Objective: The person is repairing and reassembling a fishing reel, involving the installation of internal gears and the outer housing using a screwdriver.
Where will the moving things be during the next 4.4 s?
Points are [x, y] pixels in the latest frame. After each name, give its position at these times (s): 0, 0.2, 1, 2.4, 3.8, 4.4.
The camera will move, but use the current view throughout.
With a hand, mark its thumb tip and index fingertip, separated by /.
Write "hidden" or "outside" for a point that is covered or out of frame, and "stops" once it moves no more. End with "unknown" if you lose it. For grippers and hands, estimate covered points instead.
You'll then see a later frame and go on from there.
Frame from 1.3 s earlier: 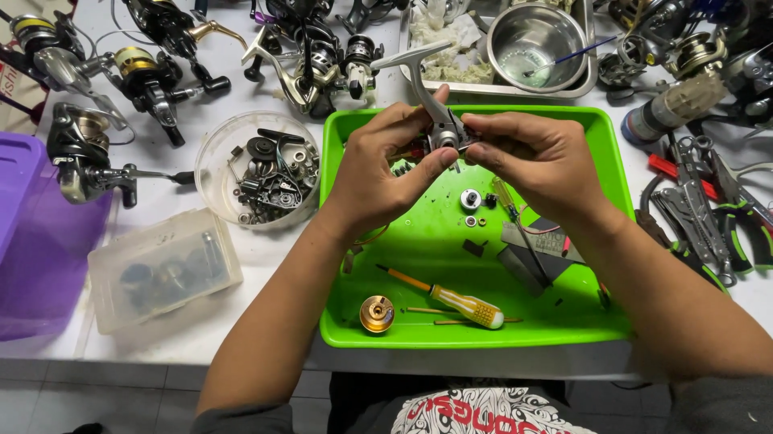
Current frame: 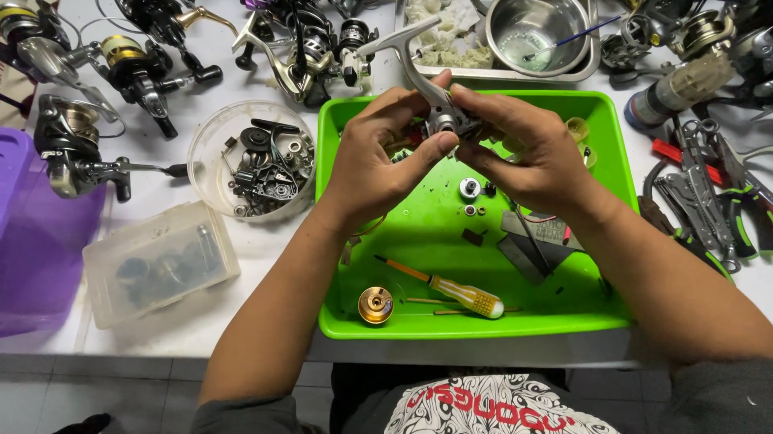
silver fishing reel body: [443, 116] [420, 98] [398, 78] [414, 92] [432, 122] [435, 122]
left hand: [451, 138]/[449, 80] [427, 121]/[425, 71] [396, 92]/[401, 69] [420, 108]/[422, 67] [453, 136]/[447, 99] [453, 140]/[449, 99]
right hand: [461, 152]/[458, 92] [468, 138]/[473, 73] [432, 192]/[445, 185] [470, 138]/[465, 140] [464, 122]/[470, 125] [461, 126]/[475, 127]

